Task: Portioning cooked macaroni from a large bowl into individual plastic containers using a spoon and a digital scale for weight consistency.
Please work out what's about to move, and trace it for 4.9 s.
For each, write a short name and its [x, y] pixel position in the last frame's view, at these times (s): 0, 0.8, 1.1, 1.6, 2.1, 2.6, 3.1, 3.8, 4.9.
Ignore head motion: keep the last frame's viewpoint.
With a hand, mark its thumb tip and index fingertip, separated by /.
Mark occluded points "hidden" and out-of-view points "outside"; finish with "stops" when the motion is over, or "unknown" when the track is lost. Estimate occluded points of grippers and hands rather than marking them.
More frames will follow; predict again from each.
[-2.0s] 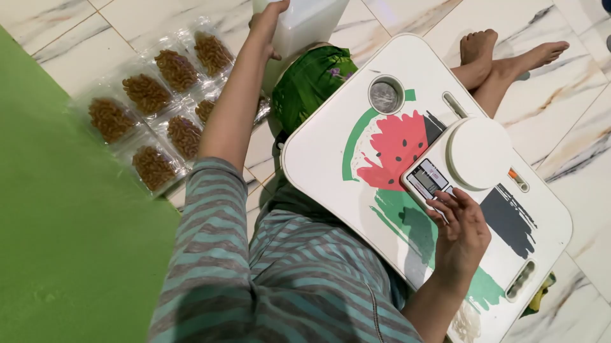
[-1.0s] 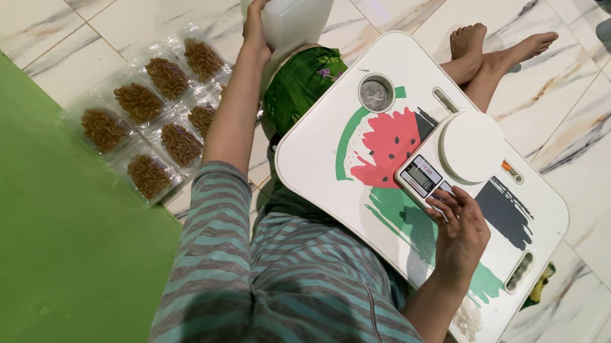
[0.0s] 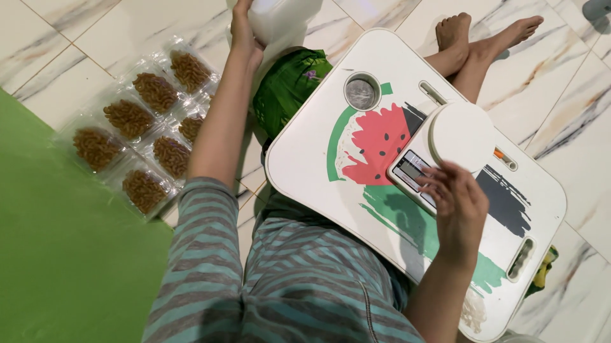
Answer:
stack of clear plastic lids: [283, 14] outside outside [372, 27] [383, 56] [394, 59] [396, 60] [422, 55] [422, 55]
stack of clear plastic containers: [278, 13] [278, 13] [278, 13] [278, 13] [278, 13] [278, 13] [278, 13] outside [551, 233]
left hand: outside [232, 19]/[244, 26] [238, 17]/[248, 21] [365, 87]/[353, 86] [375, 96]/[356, 110] [372, 90]/[352, 84] [229, 18]/[212, 38] [231, 24]/[224, 24] [516, 266]/[469, 233]
right hand: [460, 176]/[442, 162] [326, 16]/[300, 34] outside/[320, 3] outside [451, 41]/[429, 38] [431, 46]/[430, 32] [491, 32]/[464, 20] [588, 180]/[532, 144] [536, 269]/[570, 259]

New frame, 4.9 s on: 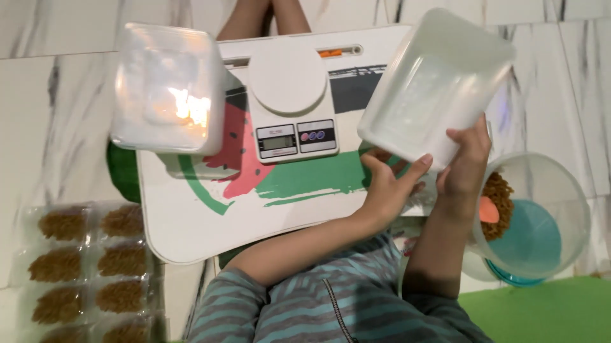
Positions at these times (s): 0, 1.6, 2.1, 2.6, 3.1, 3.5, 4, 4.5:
stack of clear plastic lids: [170, 91] [170, 91] [176, 83] [182, 80] [196, 99] [200, 104] stops
stack of clear plastic containers: [437, 91] [428, 82] stops
clear plastic container: hidden [354, 62] [297, 67] stops
orange plastic scoop: [488, 210] [488, 210] [488, 210] [488, 210] [502, 213] [529, 218] [488, 213] [500, 206]
left hand: [426, 154]/[384, 152] [268, 153]/[204, 140] [224, 141]/[131, 132] [230, 131]/[145, 125] [220, 134]/[150, 135] [223, 137]/[156, 143] stops
right hand: [450, 133]/[472, 95] [394, 2]/outside [294, 34]/[295, 25] [545, 113]/[545, 98] [494, 216]/[498, 230] [536, 238]/[542, 237] [490, 220]/[489, 222] [521, 223]/[516, 224]

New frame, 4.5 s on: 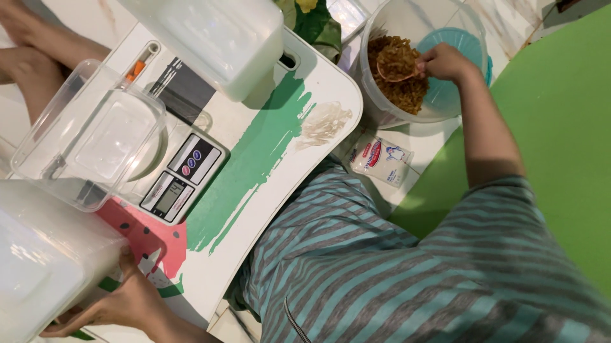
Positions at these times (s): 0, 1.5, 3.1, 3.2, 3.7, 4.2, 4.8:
stack of clear plastic lids: [52, 255] outside outside outside outside [41, 259] outside
orange plastic scoop: [397, 65] [131, 72] hidden [105, 60] outside [409, 74] [376, 99]
left hand: [120, 247]/[45, 329] [108, 252]/outside [122, 236]/[42, 312] [119, 237]/[38, 313] [121, 236]/[38, 322] [111, 239]/[40, 327] [118, 249]/[41, 323]
right hand: [420, 66]/[418, 70] [135, 30]/[145, 39] unknown

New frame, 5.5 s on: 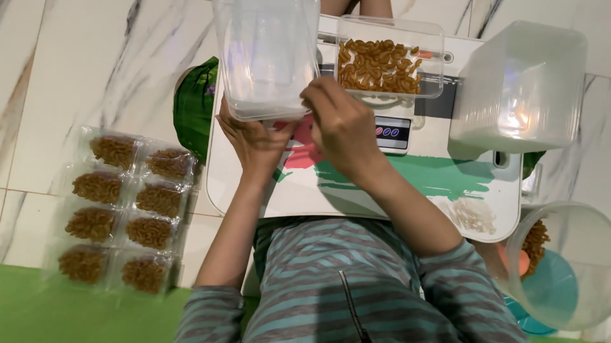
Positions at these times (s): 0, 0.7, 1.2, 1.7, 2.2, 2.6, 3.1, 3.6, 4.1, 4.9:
stack of clear plastic lids: [267, 59] [305, 44] stops
clear plastic container: [388, 59] [388, 59] [388, 59] [389, 54] [394, 55] [393, 102] [365, 176] [365, 176] [361, 174] [359, 183]
clear plastic lid: [267, 52] [453, 59] [402, 53] [391, 48] [396, 50] [394, 98] [365, 173] [364, 174] [361, 171] [359, 181]
left hand: [299, 117]/[232, 92] [255, 112]/[211, 65] [352, 65]/[351, 26] [351, 76]/[342, 42] [356, 74]/[342, 46] [348, 129]/[333, 97] [325, 175]/[312, 161] [321, 177]/[311, 165] [318, 177]/[307, 169] [313, 181]/[310, 188]
right hand: [310, 96]/[303, 99] [538, 49]/[538, 45] [474, 24]/[484, 2] [450, 27]/[446, 6] [457, 30]/[453, 12] [459, 81]/[460, 51] [421, 155]/[427, 138] [429, 159]/[428, 140] [418, 159]/[418, 140] [414, 166]/[410, 148]

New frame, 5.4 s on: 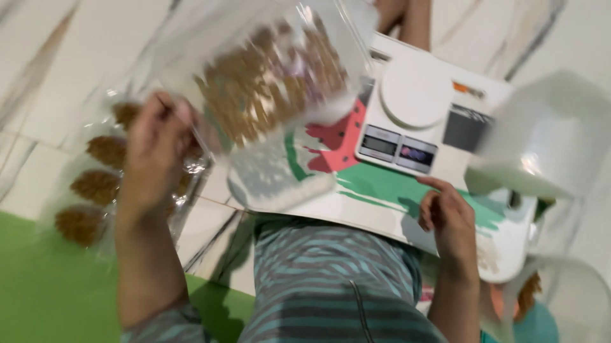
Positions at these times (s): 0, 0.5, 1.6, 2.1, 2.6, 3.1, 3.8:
clear plastic container: [267, 78] [171, 31] [163, 49] [217, 33] stops
clear plastic lid: [265, 74] [171, 29] [160, 47] [215, 31] stops
clear plastic container: hidden hidden hidden hidden [579, 119] [456, 75] [440, 67]
left hand: [187, 109]/[187, 118] [158, 57]/[166, 61] [158, 62]/[142, 62] outside [358, 52]/[361, 28] [410, 104]/[408, 52] [399, 116]/[417, 86]
right hand: [447, 190]/[423, 177] [456, 180]/[431, 177] [521, 189]/[512, 191] [528, 171]/[551, 159] [532, 149]/[551, 161] [489, 122]/[488, 110] outside/[604, 277]

